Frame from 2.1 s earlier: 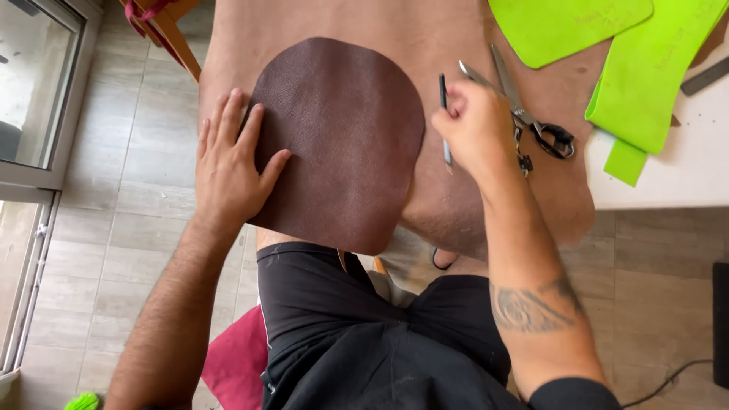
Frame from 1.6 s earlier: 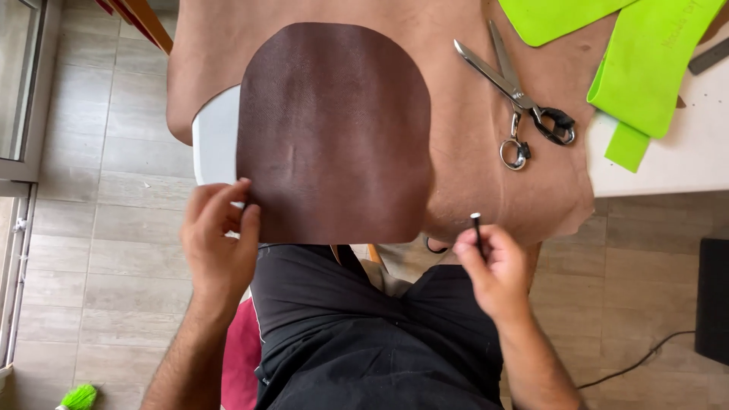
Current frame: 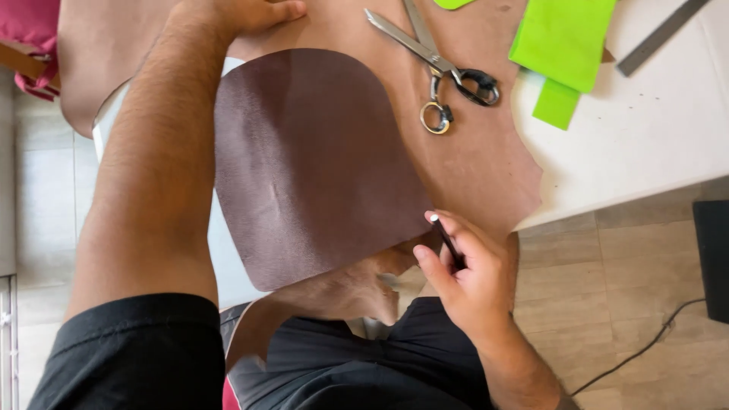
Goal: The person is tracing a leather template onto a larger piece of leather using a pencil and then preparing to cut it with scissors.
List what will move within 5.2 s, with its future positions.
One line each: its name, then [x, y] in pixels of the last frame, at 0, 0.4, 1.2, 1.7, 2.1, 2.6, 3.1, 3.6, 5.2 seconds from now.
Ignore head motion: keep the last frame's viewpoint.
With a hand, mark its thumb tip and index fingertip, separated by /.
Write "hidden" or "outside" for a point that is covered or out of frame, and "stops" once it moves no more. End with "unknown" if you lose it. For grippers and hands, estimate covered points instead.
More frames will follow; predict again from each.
dark brown leather template: [317, 169] [317, 169] [304, 164] [434, 221] [538, 267] [668, 324] [601, 308] [547, 316] hidden
black pencil: [449, 243] [617, 151] [625, 185] stops
metal scissors with black handles: [440, 65] [440, 65] [440, 65] [440, 65] [440, 65] [429, 71] [396, 293] outside hidden
right hand: [423, 240]/[429, 219] [612, 170]/[624, 146] [380, 224]/[375, 220] unknown

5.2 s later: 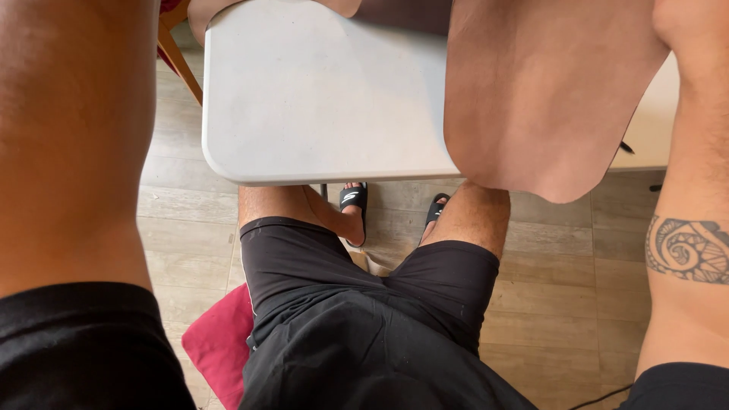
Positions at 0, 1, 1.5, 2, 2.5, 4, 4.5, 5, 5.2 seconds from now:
dark brown leather template: hidden [612, 301] [566, 163] [519, 19] [434, 87] [431, 78] stops
metal scissors with black handles: hidden hidden [233, 210] [216, 212] [222, 204] [169, 231] [416, 158] [520, 151] [557, 132]
large tan leather hide: hidden hidden [402, 93] [394, 95] [353, 165] [354, 103] stops

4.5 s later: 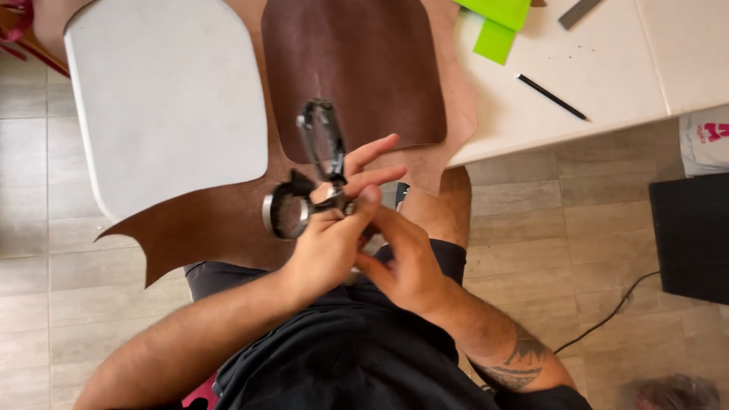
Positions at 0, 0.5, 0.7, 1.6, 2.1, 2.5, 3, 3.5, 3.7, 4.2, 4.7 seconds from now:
dark brown leather template: [355, 68] [355, 68] [355, 68] [350, 64] [352, 59] [353, 53] [355, 44] [351, 43] [354, 47] stops
black pencil: [552, 98] [552, 98] [552, 98] [552, 98] [552, 98] [547, 94] outside outside outside outside outside
metal scissors with black handles: [328, 196] [454, 156] [496, 122] [586, 36] outside hidden hidden hidden hidden hidden hidden
left hand: [374, 189]/[404, 178] [488, 168]/[491, 127] [518, 173]/[512, 90] [275, 23]/outside [282, 2]/outside unknown
right hand: [351, 250]/[355, 214] [488, 169]/[494, 156] [532, 138]/[539, 135] unknown

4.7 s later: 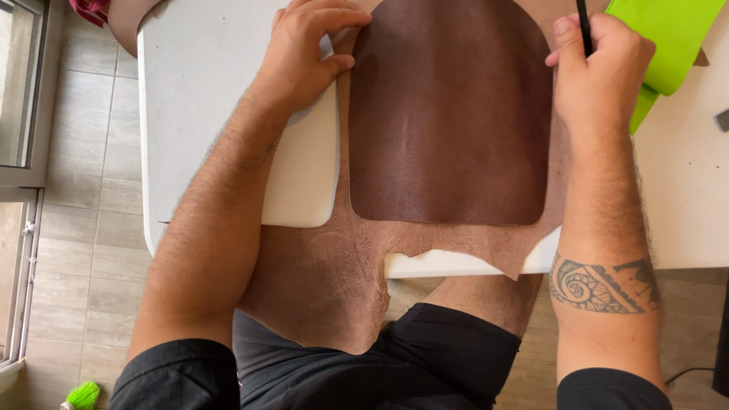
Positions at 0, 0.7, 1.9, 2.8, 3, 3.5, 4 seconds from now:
dark brown leather template: [451, 109] [453, 118] [452, 122] [458, 126] stops
black pencil: [584, 27] [513, 248] [534, 253] [659, 258] [637, 232] [643, 236] [619, 226]
left hand: [353, 67]/[368, 19] [390, 100]/[398, 44] [403, 105]/[422, 58] [476, 229]/[524, 210] [476, 229]/[524, 215] [476, 228]/[522, 212] [489, 221]/[517, 214]
right hand: [564, 19]/[565, 54] [489, 228]/[530, 243] [510, 228]/[538, 249] [667, 248]/[605, 228] [629, 223]/[603, 215] [624, 231]/[614, 226] [596, 214]/[593, 221]

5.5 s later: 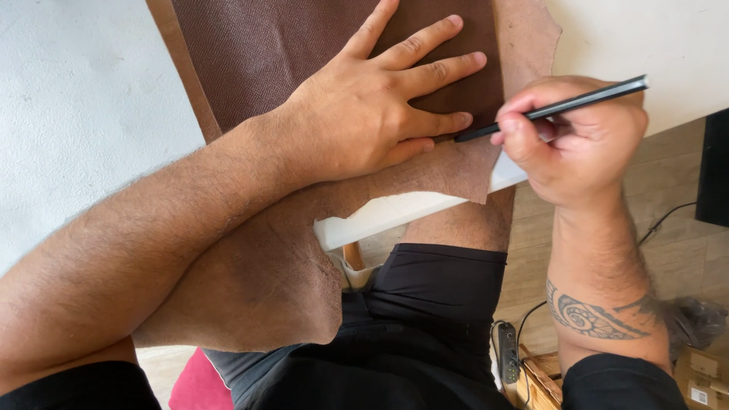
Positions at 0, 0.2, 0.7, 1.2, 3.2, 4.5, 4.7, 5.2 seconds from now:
black pencil: [551, 110] [536, 114] [616, 102] [601, 100] [523, 40] [547, 151] [549, 130] [581, 90]
left hand: [428, 146]/[469, 120] [429, 147]/[469, 121] [429, 145]/[470, 120] [466, 141]/[456, 125] [452, 149]/[472, 130] [465, 144]/[478, 127] [464, 145]/[478, 127] [472, 131]/[482, 122]
right hand: [504, 105]/[501, 119] [491, 109]/[492, 123] [571, 96]/[562, 102] [566, 88]/[553, 103] [525, 22]/[529, 32] [548, 122]/[539, 128] [547, 100]/[539, 107] [576, 55]/[569, 62]

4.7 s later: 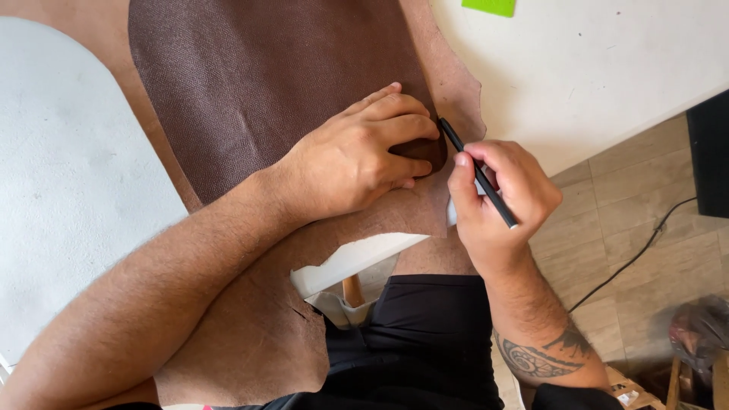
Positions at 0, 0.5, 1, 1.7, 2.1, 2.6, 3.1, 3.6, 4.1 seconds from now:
black pencil: [477, 172] [493, 139] [479, 140] [469, 129] [450, 96] [446, 84] [498, 52] [452, 71] [444, 75]
left hand: [415, 188]/[424, 172] [417, 177]/[425, 168] [408, 154]/[422, 108] [412, 147]/[419, 103] [396, 119]/[417, 97] [388, 119]/[399, 40] [390, 115]/[401, 16] [394, 96]/[399, 19] [395, 94]/[402, 15]
right hand: [469, 148]/[467, 153] [480, 112]/[479, 117] [470, 119]/[469, 122] [454, 108]/[457, 108] [437, 76]/[439, 73] [431, 62]/[432, 63] [480, 29]/[478, 37] [447, 54]/[445, 56] [436, 59]/[435, 62]

